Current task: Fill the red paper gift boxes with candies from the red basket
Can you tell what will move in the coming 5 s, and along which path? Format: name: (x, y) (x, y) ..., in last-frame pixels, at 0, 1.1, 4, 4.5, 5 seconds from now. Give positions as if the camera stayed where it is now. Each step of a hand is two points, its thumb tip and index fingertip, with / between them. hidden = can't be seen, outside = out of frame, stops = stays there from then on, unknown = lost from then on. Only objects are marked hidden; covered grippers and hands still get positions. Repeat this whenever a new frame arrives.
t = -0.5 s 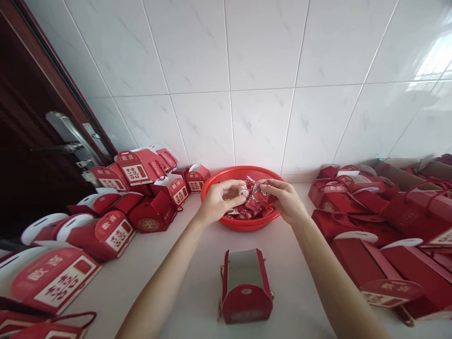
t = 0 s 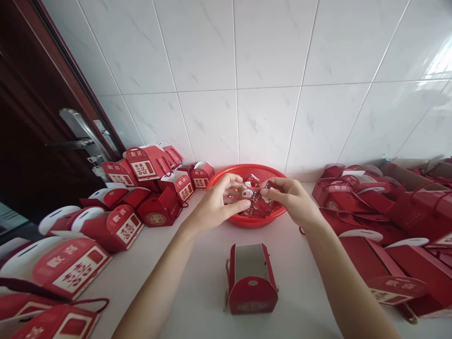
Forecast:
red gift box with rope handles: (251, 279) (260, 259) (260, 269) (260, 270) (259, 274)
handful of red wrapped candies: (256, 193) (265, 231) (256, 276) stops
left hand: (250, 203)/(243, 190) (247, 250)/(234, 247) unknown
right hand: (259, 192)/(262, 195) (267, 228)/(269, 232) (267, 245)/(259, 250) (272, 259)/(250, 250) (279, 265)/(256, 242)

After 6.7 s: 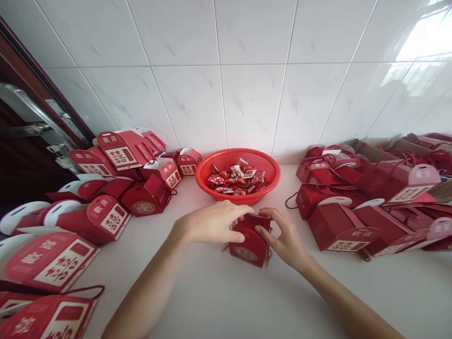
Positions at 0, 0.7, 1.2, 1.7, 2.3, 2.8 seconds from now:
red gift box with rope handles: (249, 241) (250, 241) (253, 240) (254, 239) (261, 218) (249, 231)
left hand: (243, 239)/(257, 217) (243, 238)/(243, 226) (247, 240)/(244, 227) (238, 225)/(247, 212) (243, 186)/(254, 177) (258, 209)/(261, 164)
right hand: (258, 224)/(257, 216) (265, 221)/(260, 215) (259, 220)/(263, 218) (282, 217)/(277, 206) (254, 193)/(253, 187) (253, 188)/(246, 176)

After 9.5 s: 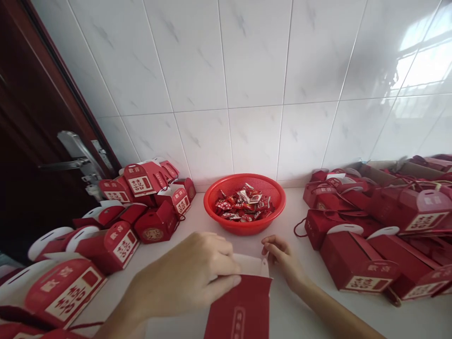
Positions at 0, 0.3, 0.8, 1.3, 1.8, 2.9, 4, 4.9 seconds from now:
square red gift box with white interior: (239, 299) (256, 256) (257, 262) (250, 269) (243, 267) stops
left hand: (235, 271)/(227, 288) (249, 264)/(240, 280) (263, 277)/(249, 297) (254, 293)/(256, 245) (240, 209)/(245, 202) (228, 200)/(233, 195) (244, 201)/(242, 196) (246, 196)/(246, 185)
right hand: (263, 242)/(262, 245) (275, 233)/(277, 245) (264, 255)/(281, 267) (270, 260)/(275, 274) (270, 244)/(278, 272) (262, 212)/(253, 207) (266, 198)/(260, 201) (260, 196)/(255, 195)

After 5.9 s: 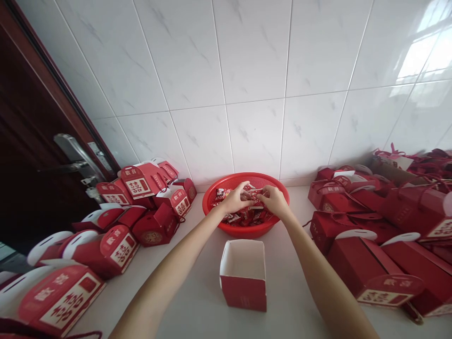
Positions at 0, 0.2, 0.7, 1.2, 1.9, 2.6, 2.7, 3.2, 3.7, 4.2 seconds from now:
left hand: (251, 202)/(252, 185) (248, 213)/(250, 210) (247, 225)/(254, 209) (249, 201)/(248, 201) (246, 188)/(246, 190) (242, 197)/(254, 188) (243, 196)/(254, 187) (253, 192)/(252, 190) stops
right hand: (259, 195)/(260, 197) (263, 192)/(263, 192) (262, 194)/(262, 195) (263, 192)/(263, 192) (262, 193)/(262, 192) (252, 189)/(253, 193) (253, 191)/(254, 193) (258, 191)/(256, 189) (251, 188)/(254, 190) (252, 189)/(254, 191)

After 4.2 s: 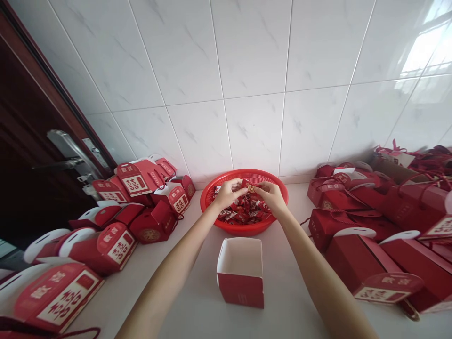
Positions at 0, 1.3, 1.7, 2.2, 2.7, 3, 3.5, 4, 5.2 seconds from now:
handful of red wrapped candies: (249, 187) (250, 187) (250, 187) (251, 187) (259, 185) stops
left hand: (251, 189)/(249, 187) (252, 191)/(247, 188) (253, 191)/(247, 189) (254, 194)/(247, 191) (245, 221)/(249, 219) (242, 226)/(250, 218) (245, 226)/(246, 219) (245, 225)/(246, 218) (245, 209)/(253, 206)
right hand: (251, 186)/(253, 188) (252, 186)/(258, 191) (253, 186)/(258, 191) (254, 184)/(259, 188) (260, 178)/(265, 186) (259, 178)/(265, 185) (259, 178)/(263, 185) stops

